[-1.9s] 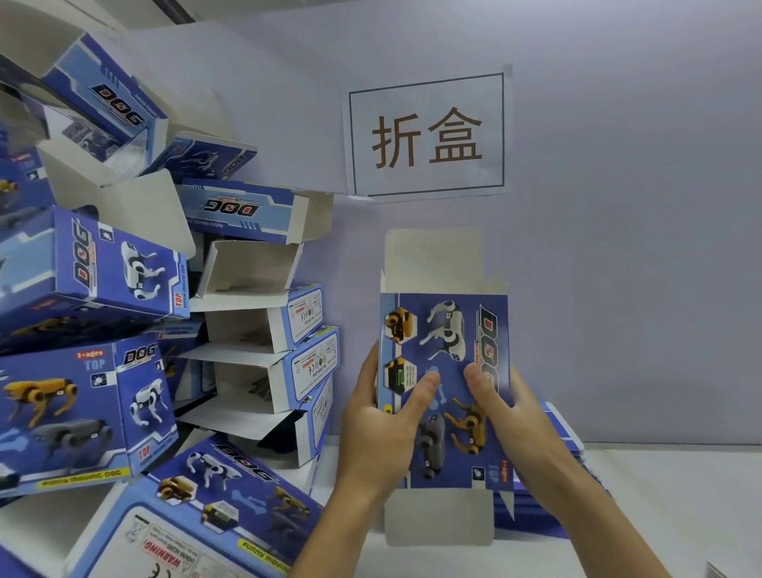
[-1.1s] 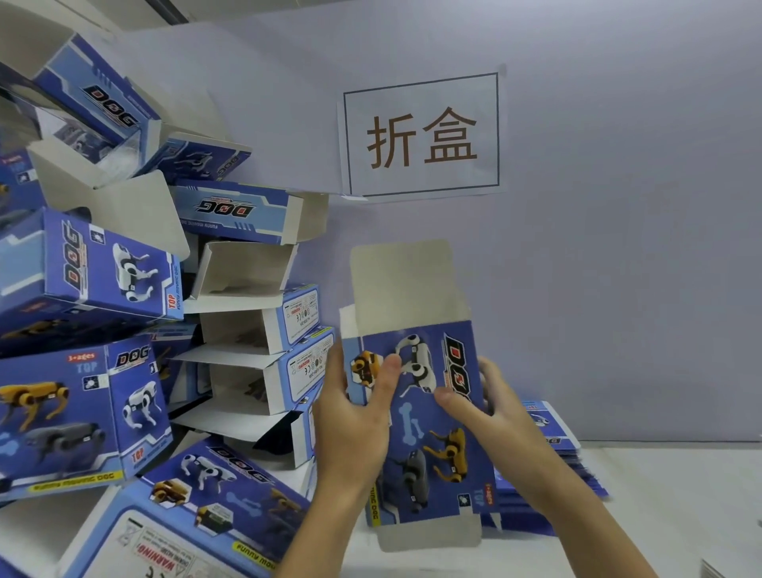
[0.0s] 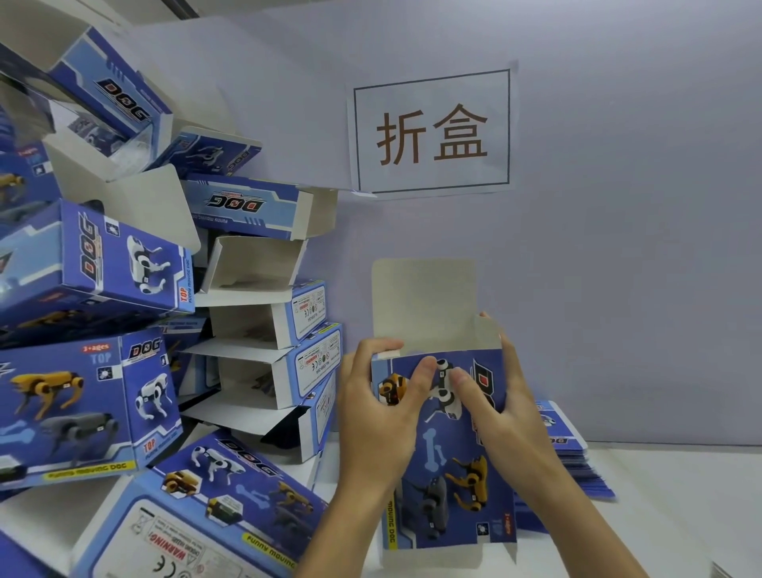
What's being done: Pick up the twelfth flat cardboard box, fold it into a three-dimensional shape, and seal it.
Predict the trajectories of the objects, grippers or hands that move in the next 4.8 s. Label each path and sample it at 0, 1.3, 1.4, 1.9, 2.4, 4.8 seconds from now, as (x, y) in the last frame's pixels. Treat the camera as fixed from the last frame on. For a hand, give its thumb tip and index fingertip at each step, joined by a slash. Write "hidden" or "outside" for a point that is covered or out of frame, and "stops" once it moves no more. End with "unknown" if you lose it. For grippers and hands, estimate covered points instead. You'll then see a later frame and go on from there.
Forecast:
left hand: (432, 361)/(407, 340) (382, 349)/(372, 313) (382, 347)/(377, 309) (386, 343)/(399, 338) (352, 354)/(378, 361) unknown
right hand: (455, 371)/(479, 311) (471, 354)/(464, 321) (472, 359)/(456, 328) (479, 358)/(468, 337) (497, 354)/(463, 358) unknown

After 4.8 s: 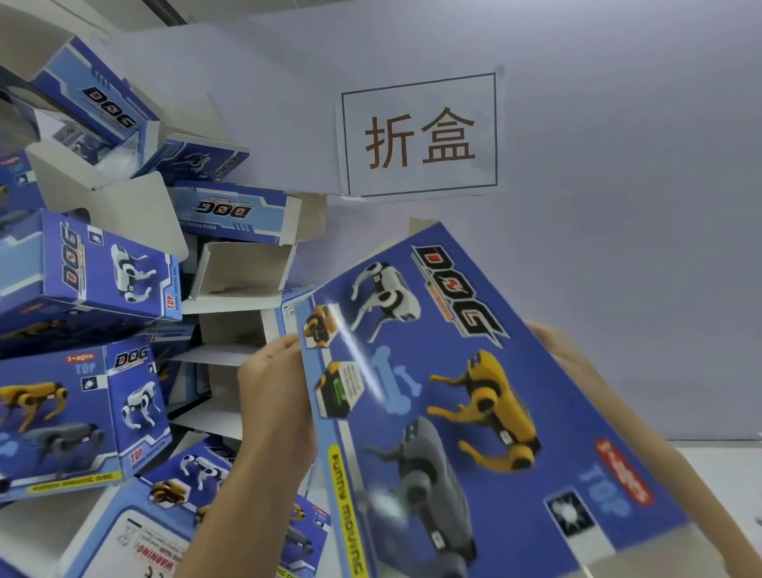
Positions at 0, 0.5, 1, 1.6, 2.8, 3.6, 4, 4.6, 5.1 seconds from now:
blue robot dog cardboard box: hidden (471, 507) (469, 514) (464, 513) (435, 450) (431, 461) (435, 463) (431, 447) (427, 446)

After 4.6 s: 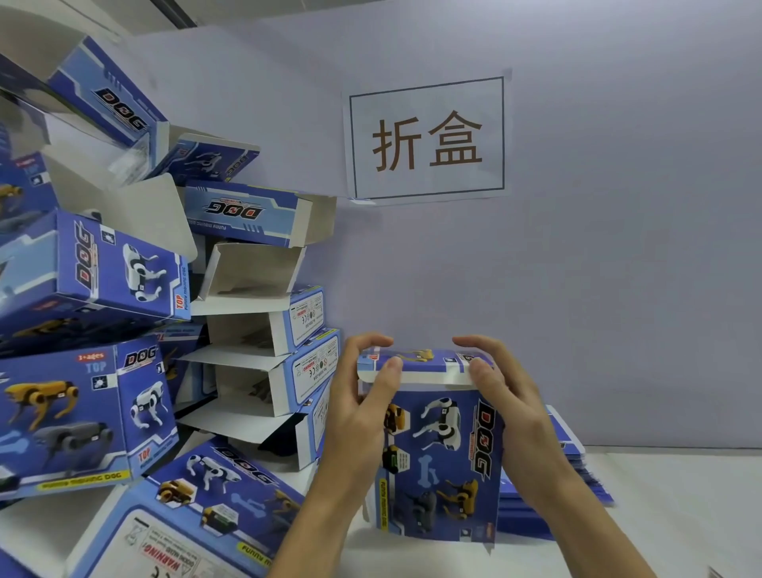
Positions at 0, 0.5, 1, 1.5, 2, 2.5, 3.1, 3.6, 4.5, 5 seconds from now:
blue robot dog cardboard box: (438, 450) (435, 450) (447, 451) (448, 450) (448, 449) (444, 448) (436, 448) (430, 449) (434, 447) (387, 376)
left hand: (399, 356)/(396, 345) (396, 371)/(400, 357) (411, 369)/(429, 352) (404, 364)/(427, 352) (405, 362)/(435, 361) (388, 351)/(427, 363) (411, 362)/(418, 366) (402, 367)/(402, 361) (420, 395)/(414, 371) (308, 342)/(308, 346)
right hand: (471, 361)/(457, 345) (469, 368)/(458, 356) (482, 364)/(465, 361) (478, 364)/(467, 358) (478, 368)/(467, 363) (477, 373)/(466, 367) (469, 368)/(463, 361) (434, 383)/(440, 364) (447, 389)/(456, 348) (489, 355)/(491, 330)

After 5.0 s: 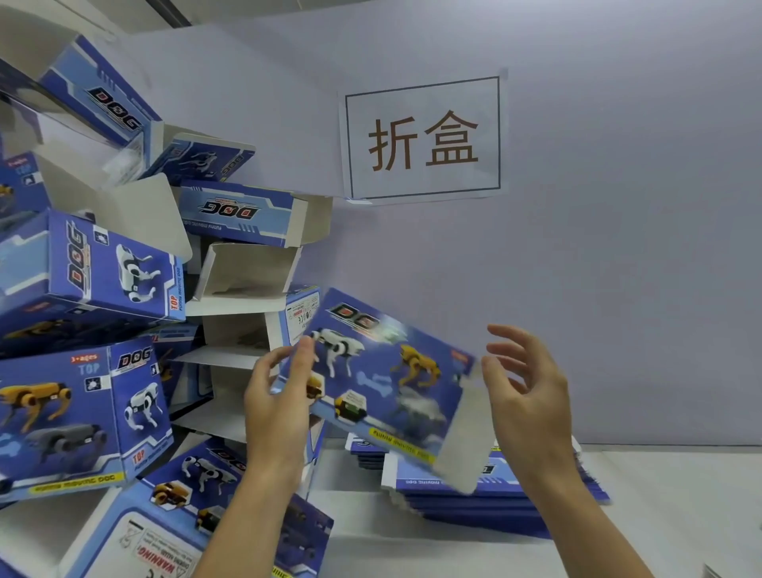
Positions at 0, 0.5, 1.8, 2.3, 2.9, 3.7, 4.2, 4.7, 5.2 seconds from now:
blue robot dog cardboard box: (383, 375) (377, 349) (434, 432) (438, 435) (435, 439) (426, 462) (431, 492) (432, 509) (427, 518)
left hand: (304, 342)/(304, 346) (301, 362)/(317, 373) (380, 370)/(367, 418) (371, 369)/(383, 401) (375, 381)/(385, 397) (411, 368)/(401, 398) (413, 393)/(412, 416) (395, 359)/(408, 360) (403, 367)/(404, 349)
right hand: (485, 355)/(486, 329) (492, 362)/(470, 381) (492, 364)/(479, 354) (506, 367)/(495, 382) (495, 394)/(482, 379) (469, 363)/(487, 412) (463, 391)/(488, 440) (472, 356)/(461, 350) (461, 360)/(458, 341)

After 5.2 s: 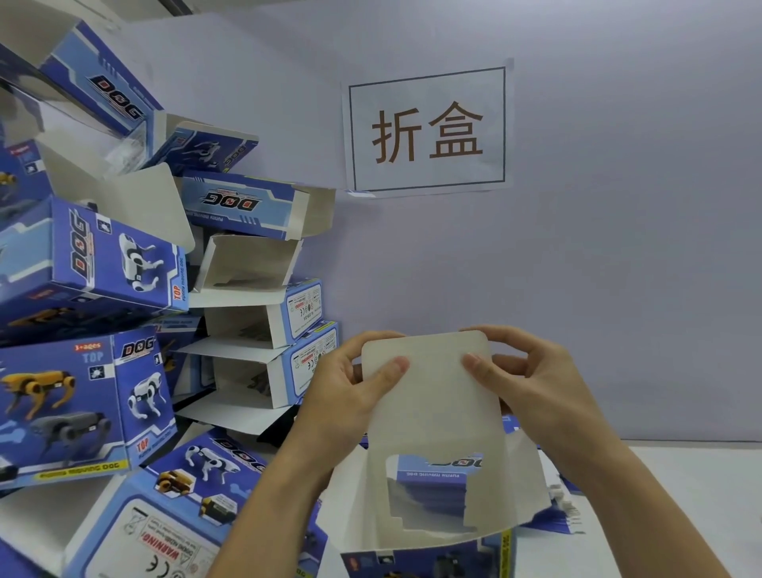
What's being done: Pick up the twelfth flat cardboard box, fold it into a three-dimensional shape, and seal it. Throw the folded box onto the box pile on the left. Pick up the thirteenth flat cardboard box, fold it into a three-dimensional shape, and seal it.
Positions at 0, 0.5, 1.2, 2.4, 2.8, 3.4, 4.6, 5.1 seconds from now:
blue robot dog cardboard box: (431, 507) (435, 512) (462, 457) (372, 110) outside outside hidden hidden
blue robot dog cardboard box: (495, 474) (495, 474) (495, 474) (495, 474) (495, 474) (464, 460) (486, 463) (486, 463)
left hand: (407, 358)/(408, 340) (408, 360)/(416, 355) (398, 379)/(415, 370) (328, 172)/(367, 181) (442, 346)/(445, 337) (425, 477)/(432, 443) unknown
right hand: (465, 352)/(461, 333) (463, 358)/(460, 357) (569, 343)/(574, 324) (497, 475)/(480, 461) (502, 472)/(484, 459) (496, 473)/(482, 446) (399, 393)/(365, 397) unknown

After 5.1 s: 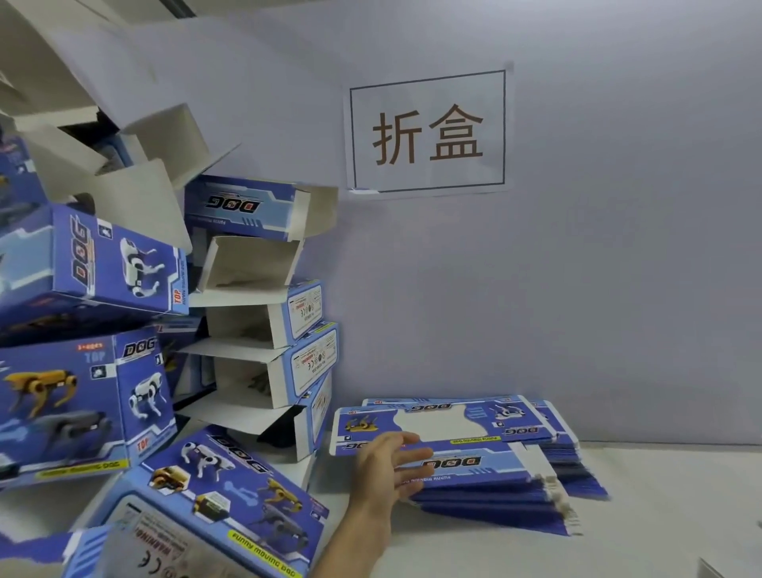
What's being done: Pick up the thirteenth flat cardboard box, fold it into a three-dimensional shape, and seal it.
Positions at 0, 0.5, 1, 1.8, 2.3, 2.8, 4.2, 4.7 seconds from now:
blue robot dog cardboard box: (462, 462) (458, 465) (442, 445) (448, 354) (476, 350) (445, 393) (379, 403) (481, 410)
left hand: (405, 439)/(422, 443) (427, 470)/(427, 455) (420, 447)/(428, 443) (390, 375)/(383, 365) (391, 364)/(389, 370) (388, 374)/(353, 318) (372, 391)/(367, 379) (418, 435)/(435, 358)

